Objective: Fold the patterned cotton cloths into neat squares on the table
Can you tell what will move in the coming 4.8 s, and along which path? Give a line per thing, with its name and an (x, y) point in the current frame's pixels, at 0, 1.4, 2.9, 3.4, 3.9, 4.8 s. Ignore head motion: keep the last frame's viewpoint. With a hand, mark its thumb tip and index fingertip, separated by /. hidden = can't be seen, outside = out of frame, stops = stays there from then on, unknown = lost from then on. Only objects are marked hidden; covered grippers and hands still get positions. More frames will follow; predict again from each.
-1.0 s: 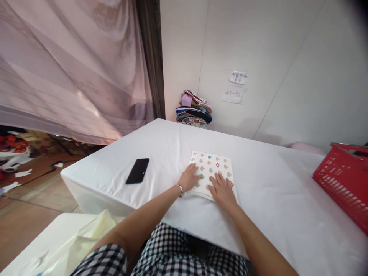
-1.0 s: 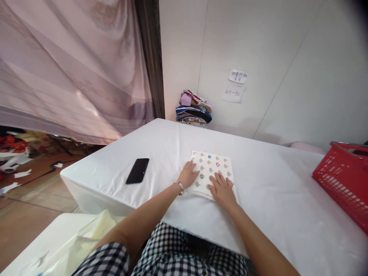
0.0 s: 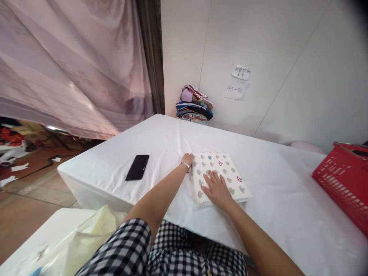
folded white patterned cloth: (219, 176) (217, 176) (213, 169) stops
left hand: (193, 154)/(191, 152) (206, 168)/(207, 161) unknown
right hand: (204, 187)/(204, 175) (204, 186)/(203, 175) (228, 179)/(234, 172) (226, 175)/(234, 166) (222, 189)/(219, 180) (218, 191)/(213, 189)

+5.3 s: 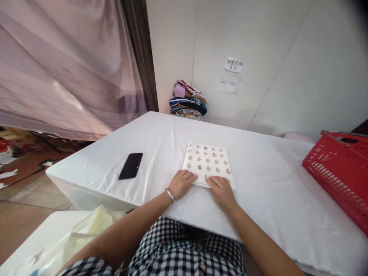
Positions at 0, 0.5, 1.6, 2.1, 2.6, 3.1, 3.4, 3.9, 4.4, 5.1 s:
left hand: (193, 183)/(199, 179) (200, 186)/(202, 187) (206, 171)/(204, 162) (205, 180)/(205, 171) (207, 163)/(204, 156) (206, 162)/(203, 155) (203, 158)/(200, 151) (202, 157)/(200, 151) (194, 156)/(191, 150) (195, 165)/(194, 157)
right hand: (214, 186)/(206, 181) (217, 187)/(211, 181) (206, 188)/(202, 189) (217, 174)/(214, 169) (216, 175)/(214, 168) (216, 166)/(217, 160) unknown

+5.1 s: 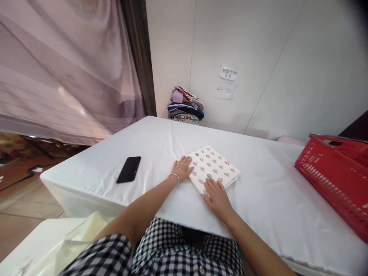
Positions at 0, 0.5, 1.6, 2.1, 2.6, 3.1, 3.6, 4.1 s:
left hand: (192, 167)/(192, 160) (182, 169)/(189, 161) (190, 164)/(193, 159) (190, 165)/(192, 159) (192, 160)/(191, 156) (196, 167)/(195, 159) (198, 167)/(197, 160) (195, 164)/(192, 157)
right hand: (203, 195)/(202, 184) (205, 197)/(203, 186) (207, 199)/(203, 190) (197, 189)/(196, 179) (203, 191)/(197, 181) (205, 186)/(204, 176) (206, 188)/(206, 176) (210, 191)/(210, 179)

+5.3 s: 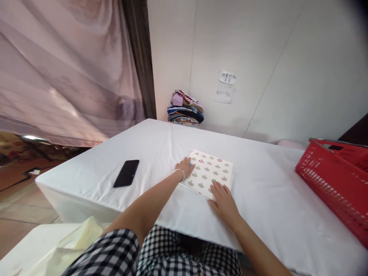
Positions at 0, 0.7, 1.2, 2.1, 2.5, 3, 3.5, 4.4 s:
left hand: (194, 164)/(191, 158) (188, 164)/(185, 162) (190, 170)/(189, 166) (195, 166)/(195, 161) (194, 165)/(194, 161) (193, 167)/(194, 162) (194, 163)/(193, 156) (191, 164)/(188, 156)
right hand: (212, 199)/(210, 186) (218, 202)/(213, 194) (223, 187)/(216, 182) (215, 195)/(211, 186) (216, 195)/(211, 186) (200, 200)/(198, 187) (216, 195)/(210, 185) (207, 199)/(201, 184)

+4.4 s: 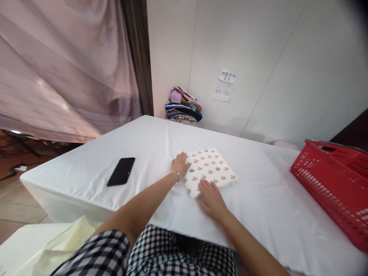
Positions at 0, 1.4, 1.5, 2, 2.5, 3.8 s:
left hand: (189, 163)/(186, 154) (184, 163)/(180, 164) (183, 165)/(179, 166) (185, 164)/(181, 167) (190, 166)/(185, 162) (186, 165)/(185, 166)
right hand: (204, 198)/(199, 184) (204, 206)/(199, 196) (208, 206)/(203, 197) (207, 201)/(204, 190) (213, 186)/(211, 177) (213, 180)/(213, 173)

